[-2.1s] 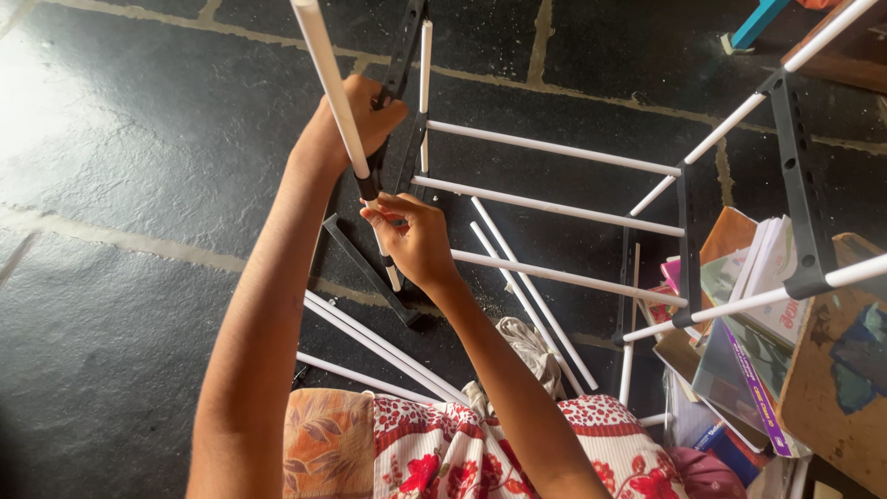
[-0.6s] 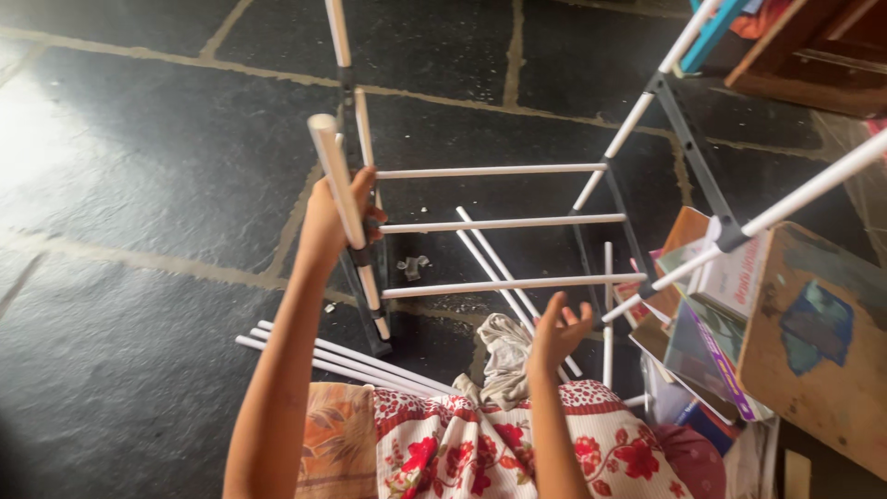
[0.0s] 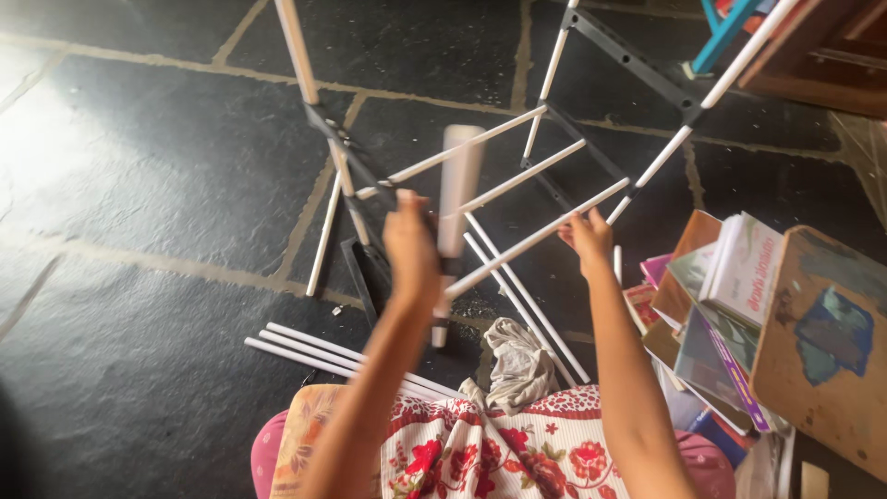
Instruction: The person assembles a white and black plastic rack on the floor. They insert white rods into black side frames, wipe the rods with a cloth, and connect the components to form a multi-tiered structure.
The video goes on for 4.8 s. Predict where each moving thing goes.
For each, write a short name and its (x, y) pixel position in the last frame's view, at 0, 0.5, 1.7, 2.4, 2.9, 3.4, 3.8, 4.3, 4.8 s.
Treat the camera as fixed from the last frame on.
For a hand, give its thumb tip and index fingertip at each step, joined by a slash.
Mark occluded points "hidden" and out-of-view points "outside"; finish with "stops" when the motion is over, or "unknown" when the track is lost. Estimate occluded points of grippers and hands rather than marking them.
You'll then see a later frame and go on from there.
white and black plastic rack: (513, 187) (508, 184) (521, 182) (526, 179) (536, 174) (535, 180) (521, 180) (475, 191) (481, 181)
white plastic rod: (363, 360) (363, 360) (363, 360) (363, 360) (363, 360) (363, 360) (363, 360) (363, 360) (334, 348)
left hand: (405, 193)/(428, 205) (411, 244)/(420, 243) (387, 175)/(381, 155) (386, 178)/(373, 146) (394, 205)/(354, 179) (562, 293)/(507, 249) (464, 274)/(419, 220) (344, 226)/(317, 179) (265, 331)/(256, 322)
right hand: (574, 214)/(573, 213) (579, 328)/(592, 320) (371, 154)/(388, 148) (378, 164)/(388, 153) (362, 157)/(400, 114) (683, 365)/(697, 369) (640, 333)/(644, 327) (556, 363)/(562, 358) (411, 394)/(412, 371)

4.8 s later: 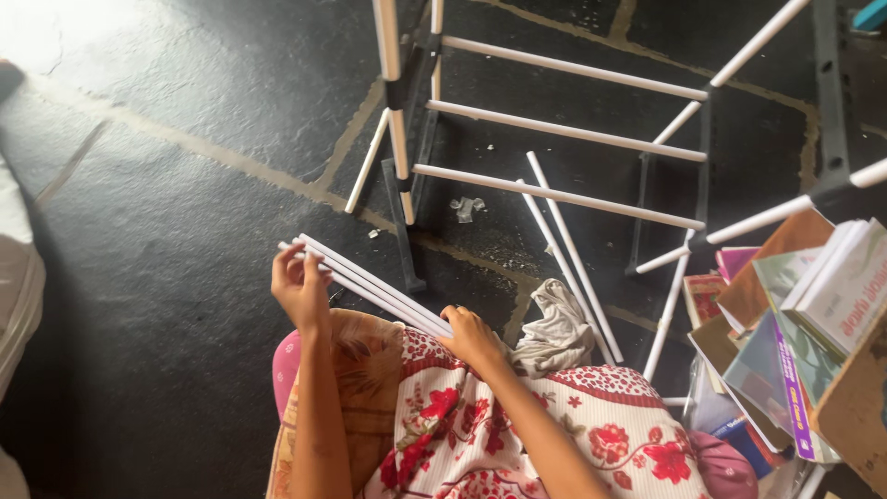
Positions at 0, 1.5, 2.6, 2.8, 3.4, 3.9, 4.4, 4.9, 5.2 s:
white and black plastic rack: (568, 130) (576, 139) (576, 141) (574, 137) (557, 166) (552, 227) (553, 229) (544, 230) (541, 230)
white plastic rod: (377, 283) (640, 179) (656, 201) (673, 208) (712, 231) (654, 215) (660, 103) (653, 92) (649, 74)
white plastic rod: (574, 68) (574, 68) (574, 68) (574, 68) (574, 101) (574, 161) (551, 148) stops
left hand: (311, 252)/(304, 241) (419, 111)/(391, 58) (415, 108)/(398, 63) (414, 109)/(401, 64) (382, 141)/(380, 117) (335, 220)/(335, 164) (429, 48)/(413, 1) (425, 49)/outside (423, 46)/outside
right hand: (441, 339)/(447, 318) (682, 211)/(696, 192) (679, 229)/(698, 216) (688, 229)/(707, 213) (725, 264)/(738, 252) (658, 245)/(670, 229) (662, 132)/(659, 105) (646, 123)/(650, 101) (638, 100)/(651, 85)

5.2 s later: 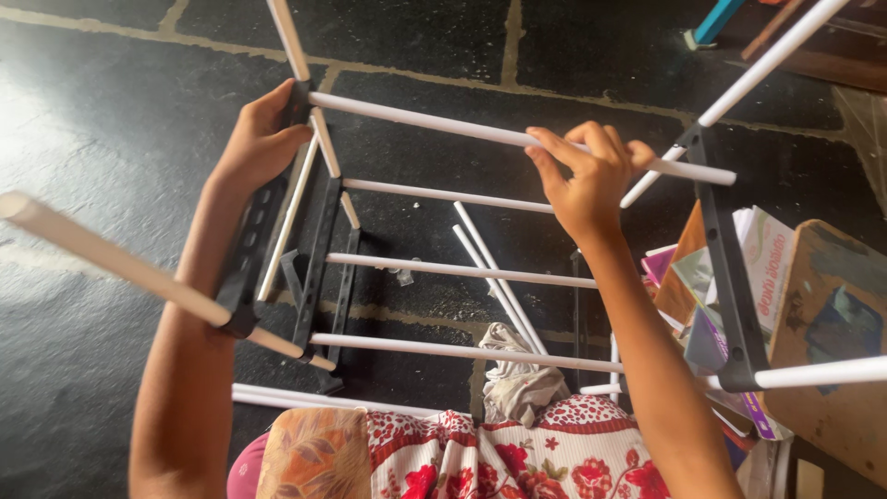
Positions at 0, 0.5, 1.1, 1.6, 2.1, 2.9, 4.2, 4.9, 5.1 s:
white plastic rod: (521, 139) (495, 117) (485, 108) (485, 112) (439, 166) (488, 102) (508, 102) (497, 107) (496, 104)
left hand: (311, 131)/(298, 79) (301, 123)/(275, 92) (315, 107)/(314, 84) (326, 111)/(319, 101) (327, 123)/(319, 109) (335, 110)/(337, 109) (302, 139)/(318, 58) (306, 139)/(318, 59) (311, 138)/(322, 62)
right hand: (525, 150)/(532, 135) (518, 129)/(525, 113) (511, 121)/(515, 100) (672, 127)/(694, 106) (700, 133)/(708, 103) (601, 99)/(584, 103) (578, 87)/(565, 101) (570, 91)/(563, 101) (569, 88)/(561, 97)

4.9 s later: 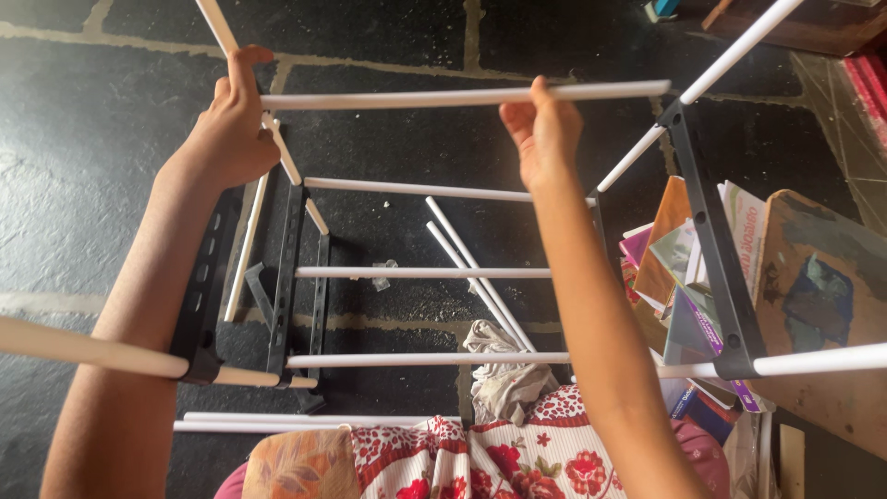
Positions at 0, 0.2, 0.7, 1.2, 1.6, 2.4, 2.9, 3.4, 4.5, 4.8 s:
left hand: (256, 146)/(260, 54) (262, 144)/(265, 58) (267, 118)/(275, 75) (265, 117)/(280, 95) (285, 107)/(300, 92) (278, 106)/(294, 93) (283, 102)/(291, 95) stops
right hand: (541, 77)/(533, 87) (539, 73)/(531, 83) (539, 80)/(532, 89) (539, 87)/(533, 96) (539, 88)/(533, 95) (535, 89)/(527, 100) (605, 121)/(608, 121) (664, 124)/(675, 98) stops

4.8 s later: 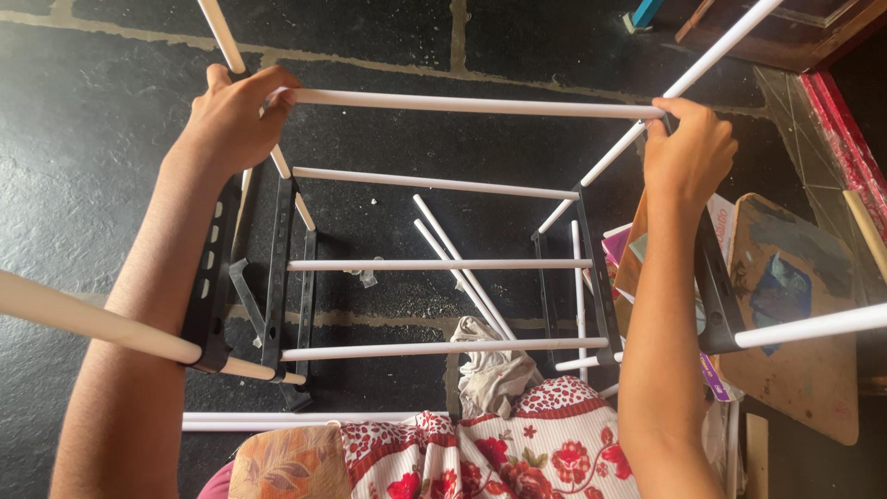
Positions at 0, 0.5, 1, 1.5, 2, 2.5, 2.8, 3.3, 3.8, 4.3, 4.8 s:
white plastic rod: (471, 104) (475, 104) (475, 107) (474, 106) (474, 107) (439, 99) stops
left hand: (291, 94)/(296, 86) (293, 97)/(300, 89) (293, 98)/(299, 90) (291, 96)/(296, 91) (289, 99)/(293, 93) (280, 91)/(273, 70) (190, 137)/(199, 138) (302, 211)/(283, 182) (322, 197)/(319, 178) (352, 190)/(350, 181) (373, 190)/(337, 212)
right hand: (650, 121)/(665, 97) (656, 133)/(683, 109) (657, 131)/(681, 111) (658, 128)/(685, 108) (656, 131)/(683, 109) (635, 131)/(645, 122) (392, 209)/(396, 187) (318, 193)/(312, 182) (335, 189)/(331, 169) (575, 186)/(578, 205) (576, 174)/(577, 203)

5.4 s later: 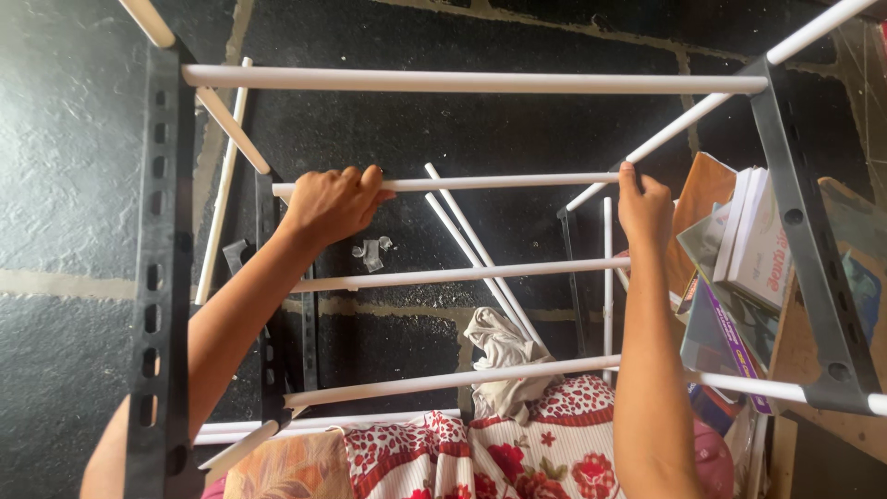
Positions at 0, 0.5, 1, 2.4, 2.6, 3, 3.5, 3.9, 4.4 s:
white plastic rod: (446, 183) (462, 188) (452, 195) (454, 196) (456, 197) (449, 201) (457, 192) (455, 201) (461, 244)
left hand: (391, 190)/(362, 187) (403, 191)/(362, 218) (405, 204)/(375, 204) (398, 207)/(373, 215) (401, 207)/(371, 223) (408, 210)/(368, 235) (405, 205)/(385, 200) (405, 214)/(388, 221) (345, 196)/(350, 197)
right hand: (625, 163)/(621, 195) (626, 162)/(617, 194) (617, 165)/(615, 196) (562, 185)/(577, 186) (560, 172)/(578, 194) (557, 168)/(578, 194) (547, 164)/(567, 193) (544, 165)/(564, 196) (530, 214)/(556, 226)

